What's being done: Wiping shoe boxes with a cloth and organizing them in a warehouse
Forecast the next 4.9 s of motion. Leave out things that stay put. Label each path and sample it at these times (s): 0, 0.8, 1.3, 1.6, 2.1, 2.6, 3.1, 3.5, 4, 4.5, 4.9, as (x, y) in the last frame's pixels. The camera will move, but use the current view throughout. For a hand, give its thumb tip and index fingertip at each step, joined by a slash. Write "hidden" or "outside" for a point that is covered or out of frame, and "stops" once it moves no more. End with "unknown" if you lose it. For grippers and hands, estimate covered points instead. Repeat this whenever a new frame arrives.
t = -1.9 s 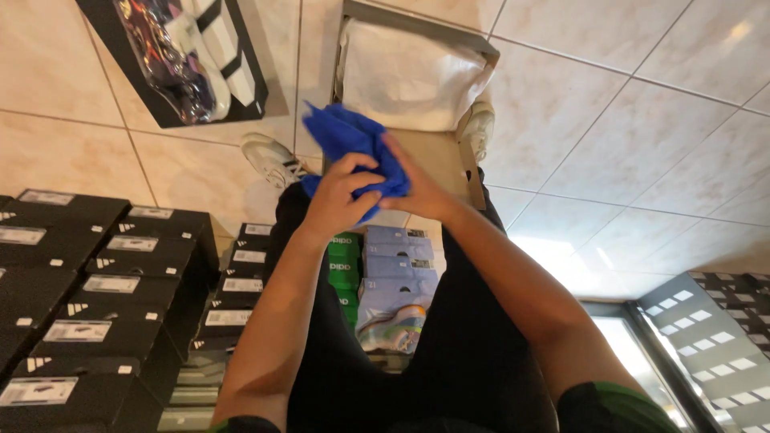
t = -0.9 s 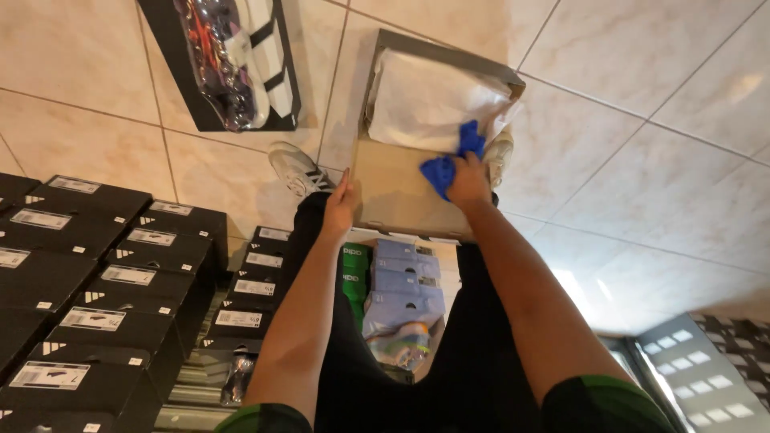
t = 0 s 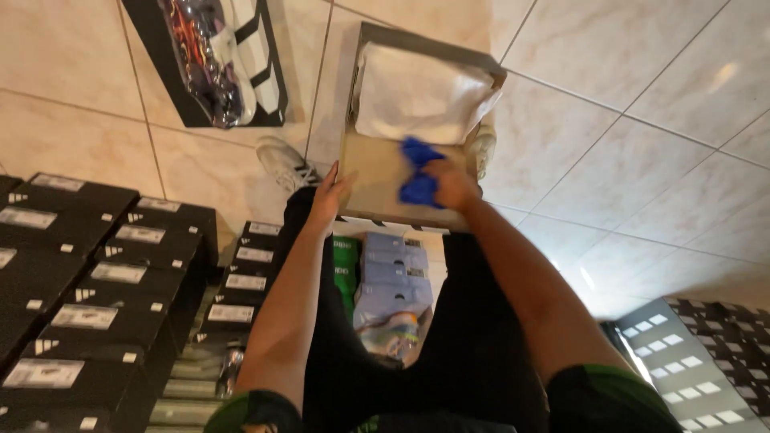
blue cloth: (420, 172) (466, 133) (444, 271) (295, 401) outside outside (144, 259) (323, 135) (314, 29) (256, 1) (175, 115)
black shoe box with white stripes: (415, 130) (424, 91) (338, 215) (153, 387) outside outside outside stops
black shoe box with white stripes: (211, 58) (211, 58) (211, 58) (211, 58) (211, 58) (211, 58) (211, 58) (211, 58) (211, 58) (178, 32) (24, 134)
plastic-wrapped purple sneaker with pink stripes: (205, 60) (205, 60) (205, 60) (205, 60) (205, 60) (205, 60) (205, 60) (205, 60) (205, 60) (177, 28) outside
left hand: (344, 179)/(337, 162) (369, 82)/(358, 68) (231, 258)/(220, 238) outside outside unknown
right hand: (430, 175)/(425, 169) (481, 123)/(481, 102) (463, 263)/(443, 206) (261, 417)/(226, 345) outside outside (140, 268)/(144, 247) (312, 103)/(314, 88) outside outside (142, 89)/(98, 7)

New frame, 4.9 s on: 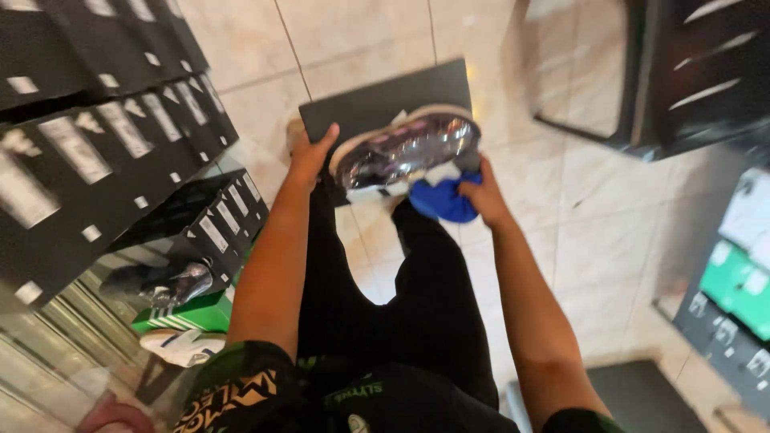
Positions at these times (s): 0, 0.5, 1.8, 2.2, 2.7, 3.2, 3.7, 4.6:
blue cloth: (445, 198) (409, 375) outside (254, 392) (319, 381) (180, 400) outside outside
black shoe box with white stripes: (387, 130) (206, 351) outside outside outside outside outside outside
plastic-wrapped purple sneaker with pink stripes: (405, 149) (232, 352) outside outside outside outside outside outside
left hand: (338, 125)/(323, 127) (114, 280)/(129, 246) outside outside outside/(97, 409) outside outside outside/(44, 387)
right hand: (457, 189)/(466, 152) (425, 377)/(411, 300) outside (168, 385)/(195, 290) (245, 380)/(248, 273) (91, 407)/(107, 304) outside outside

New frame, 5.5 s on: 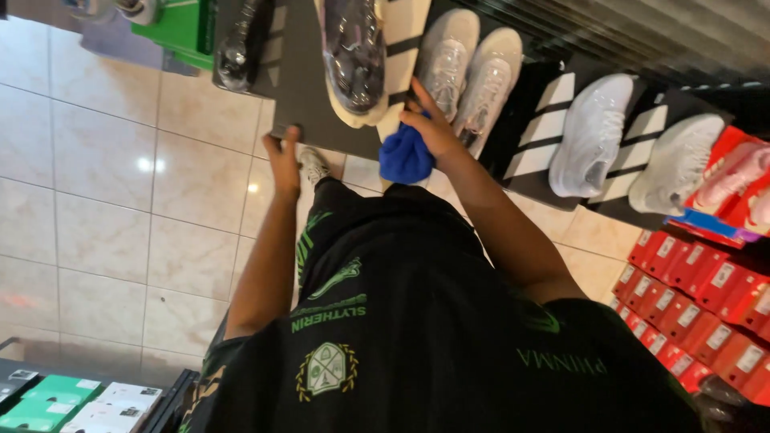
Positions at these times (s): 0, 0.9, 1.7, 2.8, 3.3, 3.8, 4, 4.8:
blue cloth: (405, 154) (430, 152) (360, 103) (420, 12) (369, 162) (397, 87) (416, 86) (426, 183)
black shoe box with white stripes: (346, 66) (362, 43) stops
plastic-wrapped purple sneaker with pink stripes: (354, 51) (355, 27) (359, 160) (402, 92) (327, 51) (329, 62) (331, 66) (346, 37)
left hand: (300, 126)/(282, 126) (317, 97)/(288, 39) (359, 198)/(348, 126) (274, 137)/(311, 72) (254, 101)/(268, 71) (266, 122)/(265, 85) (270, 118)/(257, 83) (351, 102)/(328, 83)
right hand: (406, 113)/(415, 83) (460, 109)/(444, 108) (374, 76)/(383, 86) (409, 72)/(428, 47) (344, 164)/(348, 140) (383, 89)/(388, 59) (428, 41)/(459, 22) (451, 169)/(425, 153)

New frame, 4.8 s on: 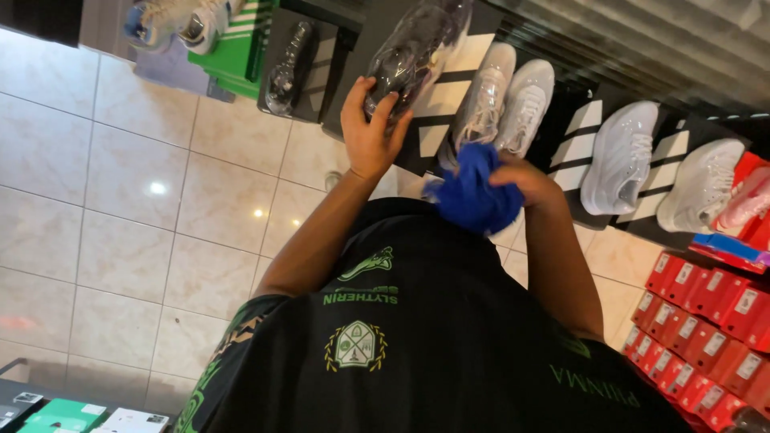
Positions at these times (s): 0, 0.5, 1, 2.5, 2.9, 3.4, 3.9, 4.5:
blue cloth: (475, 192) (472, 189) (327, 169) (280, 38) (296, 82) (174, 68) (54, 92) (215, 116)
plastic-wrapped black sneaker: (289, 67) (289, 67) (289, 67) (206, 13) (246, 52) (166, 57) (124, 98) (145, 78)
left hand: (412, 115)/(396, 97) (417, 140)/(409, 109) (272, 104)/(252, 88) (202, 93)/(127, 9) (175, 75)/(228, 46) (142, 86)/(139, 53) (124, 113)/(79, 67) (72, 80)/(89, 50)
right hand: (501, 178)/(473, 165) (482, 182)/(452, 172) (341, 161)/(334, 146) (243, 4)/(313, 18) (250, 43)/(267, 15) (163, 67)/(144, 14) (57, 65)/outside (180, 101)/(192, 61)

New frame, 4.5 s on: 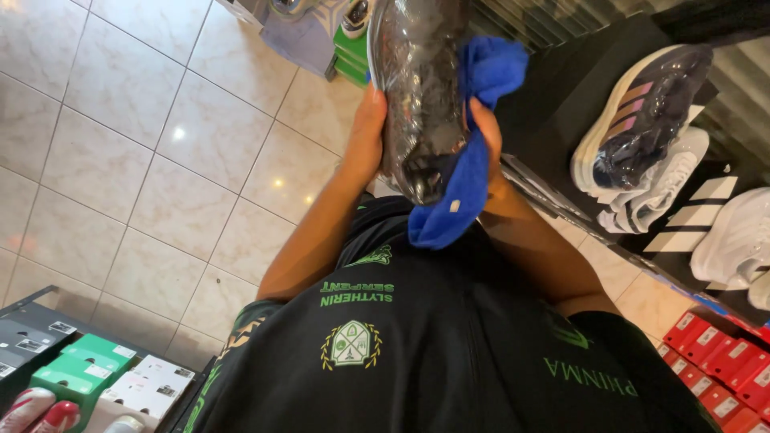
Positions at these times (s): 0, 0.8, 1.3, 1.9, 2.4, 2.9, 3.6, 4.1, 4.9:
blue cloth: (472, 144) (416, 156) (442, 120) (454, 123) (402, 180) (369, 158) (357, 147) (336, 143) (440, 110)
plastic-wrapped black sneaker: (419, 94) (395, 119) (424, 102) (428, 103) (361, 154) (325, 156) (330, 158) (330, 156) (410, 98)
dark shoe box with grey stripes: (441, 83) (441, 83) (441, 83) (437, 97) (365, 137) (326, 147) stops
left hand: (388, 92)/(391, 61) (385, 138)/(375, 108) (415, 95)/(412, 81) (403, 92)/(401, 86) (341, 176)/(334, 167) (324, 181)/(317, 177) (322, 167)/(311, 164) (337, 167)/(318, 158) (403, 122)/(387, 94)
right hand: (450, 125)/(463, 88) (418, 143)/(427, 136) (459, 108)/(453, 106) (464, 118)/(456, 115) (406, 169)/(406, 180) (367, 150)/(369, 147) (355, 136)/(355, 131) (334, 144)/(326, 134) (438, 123)/(453, 112)

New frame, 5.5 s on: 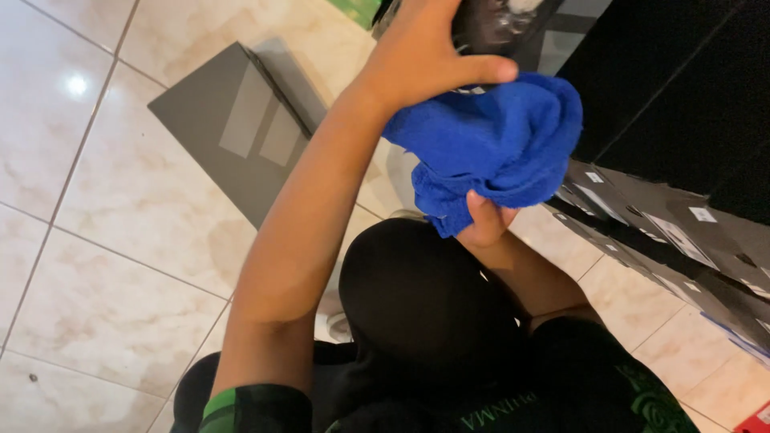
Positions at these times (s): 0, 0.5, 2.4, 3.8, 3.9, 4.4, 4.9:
blue cloth: (493, 144) (348, 103) (410, 88) (305, 100) (299, 101) (302, 172) (208, 168)
plastic-wrapped black sneaker: (499, 24) (515, 29) stops
dark shoe box with grey stripes: (235, 130) (256, 139) (233, 163) (253, 154) (251, 155) (214, 170) (242, 140)
left hand: (498, 73)/outside (340, 194)/(308, 148) (240, 187)/(192, 169) (252, 180)/(207, 179) (249, 181)/(205, 181) (277, 203)/(226, 163) (189, 168)/(178, 157)
right hand: (470, 194)/(496, 149) (357, 117)/(362, 72) (428, 68)/(397, 32) unknown

